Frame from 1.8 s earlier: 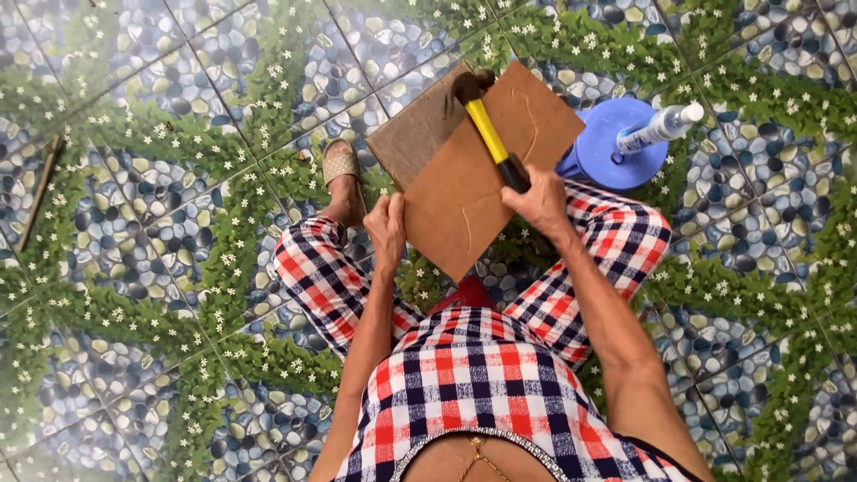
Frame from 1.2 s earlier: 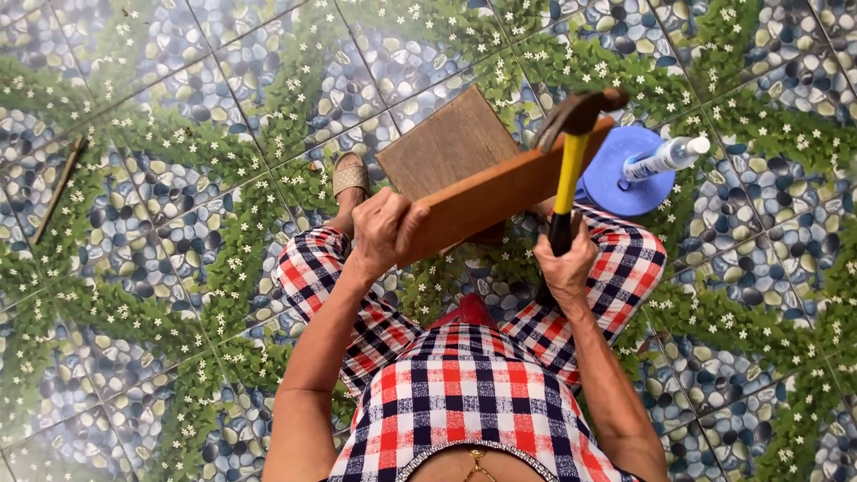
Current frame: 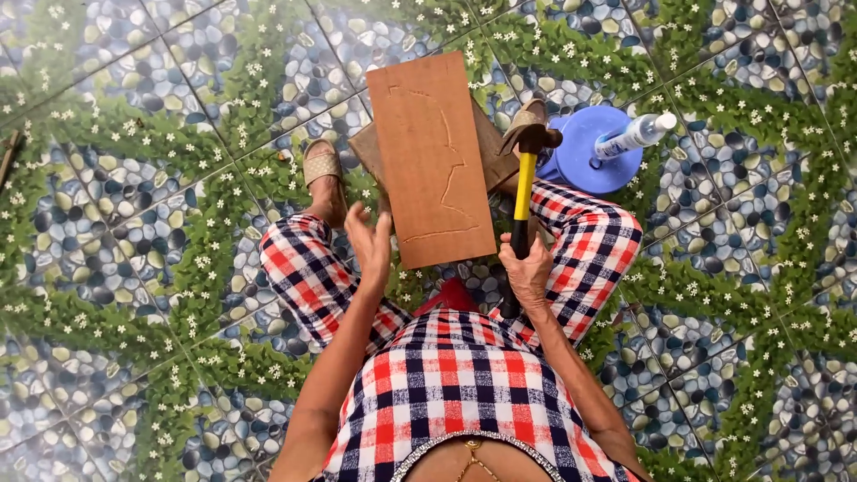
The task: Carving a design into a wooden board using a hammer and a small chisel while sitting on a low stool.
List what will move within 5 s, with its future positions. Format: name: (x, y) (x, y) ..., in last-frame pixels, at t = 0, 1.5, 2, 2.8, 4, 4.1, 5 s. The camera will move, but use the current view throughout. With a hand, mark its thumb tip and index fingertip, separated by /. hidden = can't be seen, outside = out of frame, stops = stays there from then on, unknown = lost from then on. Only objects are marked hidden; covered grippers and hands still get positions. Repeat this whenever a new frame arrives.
claw hammer with yellow and black handle: (524, 194) (520, 134) (412, 158) stops
small chisel with wooden handle: hidden hidden hidden (539, 172) (540, 149) (540, 151) (537, 190)
left hand: (386, 217)/(359, 205) (441, 200)/(427, 136) (361, 152)/(316, 136) (495, 227)/(490, 169) (490, 191)/(496, 180) stops
right hand: (506, 246)/(513, 239) (523, 192)/(544, 180) (420, 212)/(442, 206) (529, 158)/(528, 155) (518, 140)/(515, 137) (515, 145)/(516, 140) (516, 167)/(519, 162)

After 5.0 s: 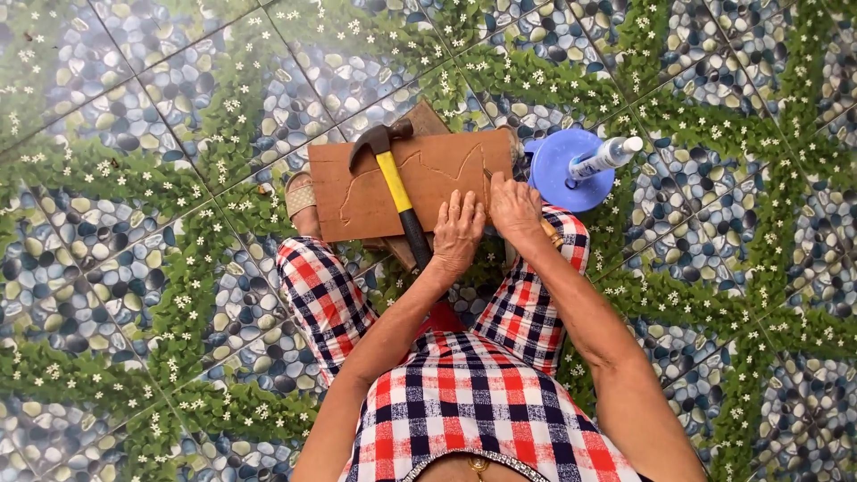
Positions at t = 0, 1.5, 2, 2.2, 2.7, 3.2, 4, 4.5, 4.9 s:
small chisel with wooden handle: (520, 213) (514, 188) (516, 195) (524, 202) (532, 239) (520, 189) (526, 221) (537, 226) (523, 187)
right hand: (497, 192)/(500, 187) (498, 178)/(503, 181) (495, 186)/(500, 178) (492, 200)/(501, 187) (500, 235)/(506, 227) (500, 181)/(504, 179) (496, 212)/(502, 200) (506, 213)/(510, 216) (509, 177)/(497, 160)

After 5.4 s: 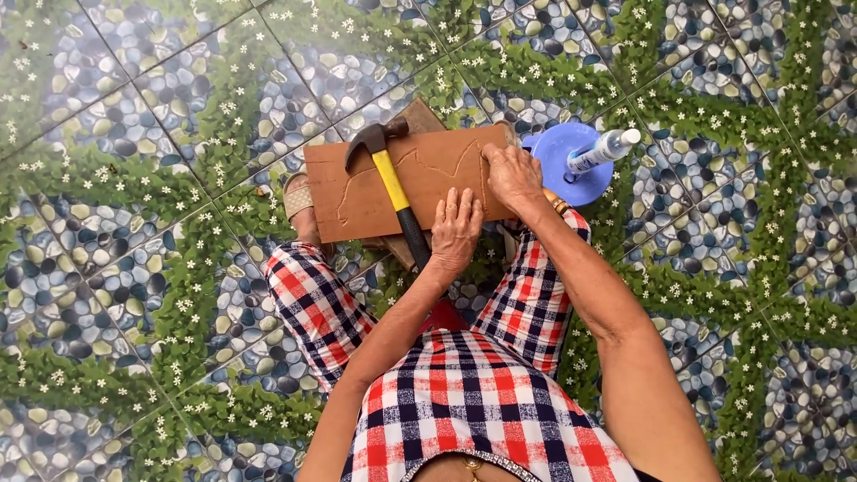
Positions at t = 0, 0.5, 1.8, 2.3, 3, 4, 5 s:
small chisel with wooden handle: (520, 179) (525, 217) (521, 184) (522, 183) (521, 197) (523, 191) (525, 220)
right hand: (494, 177)/(487, 161) (496, 204)/(496, 208) (500, 181)/(498, 176) (499, 176)/(497, 172) (496, 182)/(497, 193) (503, 179)/(505, 183) (497, 200)/(498, 204)

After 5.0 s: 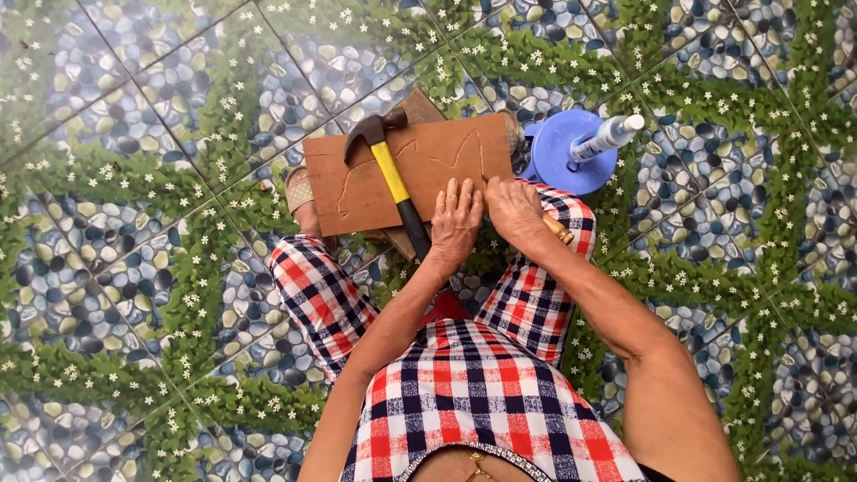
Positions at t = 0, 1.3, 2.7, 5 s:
small chisel with wooden handle: (524, 210) (532, 215) (515, 168) (516, 161)
left hand: (473, 205)/(478, 192) outside outside unknown
right hand: (495, 190)/(496, 194) (507, 202)/(504, 209) (501, 158)/(507, 169) (498, 155)/(499, 161)

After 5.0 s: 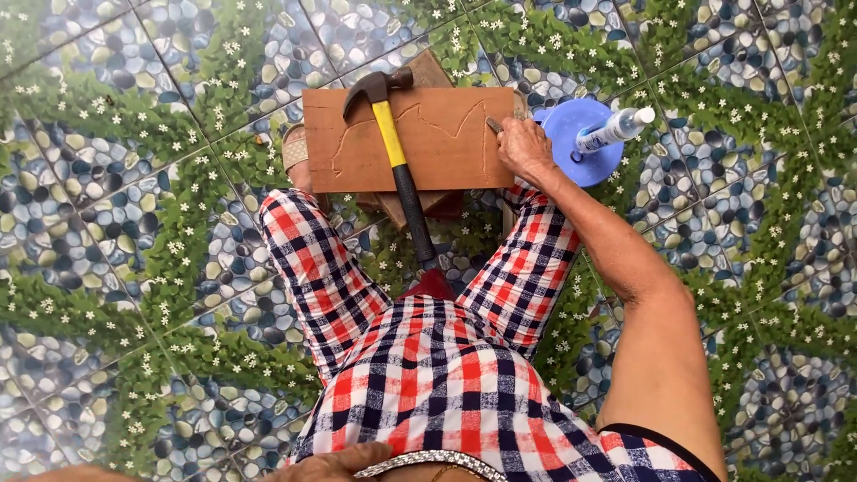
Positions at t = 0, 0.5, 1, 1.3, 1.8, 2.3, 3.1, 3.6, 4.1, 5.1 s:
small chisel with wooden handle: (518, 146) (513, 146) (515, 146) (522, 147) (525, 151) (523, 167) (527, 198) (536, 196) (519, 210) (522, 225)
right hand: (501, 137)/(501, 143) (504, 135)/(506, 142) (512, 136)/(508, 143) (513, 142)/(509, 141) (505, 138)/(501, 138) (496, 154)/(499, 150) (519, 185)/(515, 185) (532, 183)/(529, 162) (500, 196)/(485, 169) (509, 217)/(494, 188)

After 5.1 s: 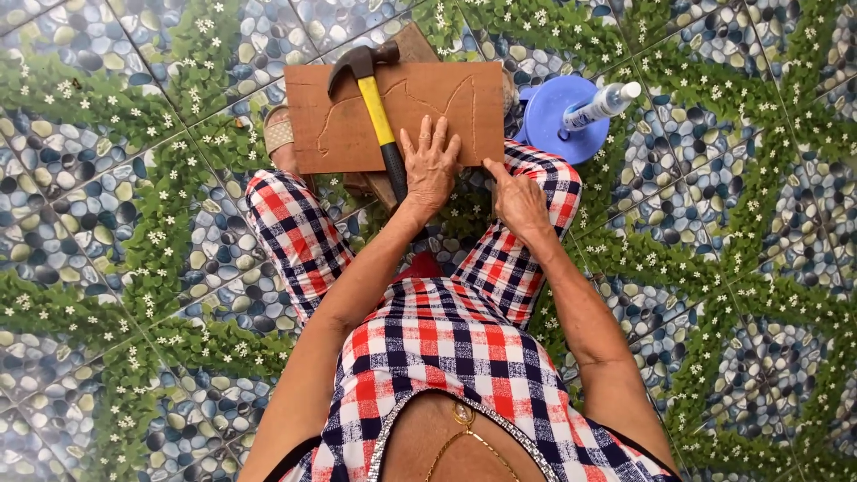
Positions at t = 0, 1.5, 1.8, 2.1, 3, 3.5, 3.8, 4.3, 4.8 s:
small chisel with wooden handle: (514, 198) (509, 194) (510, 191) (506, 189) (513, 187) (509, 183) (508, 183) (531, 177) (523, 184)
left hand: (457, 171)/(456, 139) (465, 170)/(455, 144) (464, 171)/(455, 144) (466, 171)/(456, 143) (467, 169)/(455, 144) (467, 171)/(455, 143) (467, 171)/(456, 144) (495, 220)/(496, 172) (496, 249)/(492, 221)
right hand: (501, 191)/(485, 162) (495, 186)/(478, 160) (495, 180)/(481, 154) (493, 179)/(478, 152) (497, 178)/(484, 151) (488, 172)/(475, 149) (492, 178)/(478, 152) (525, 168)/(524, 138) (511, 174)/(503, 146)

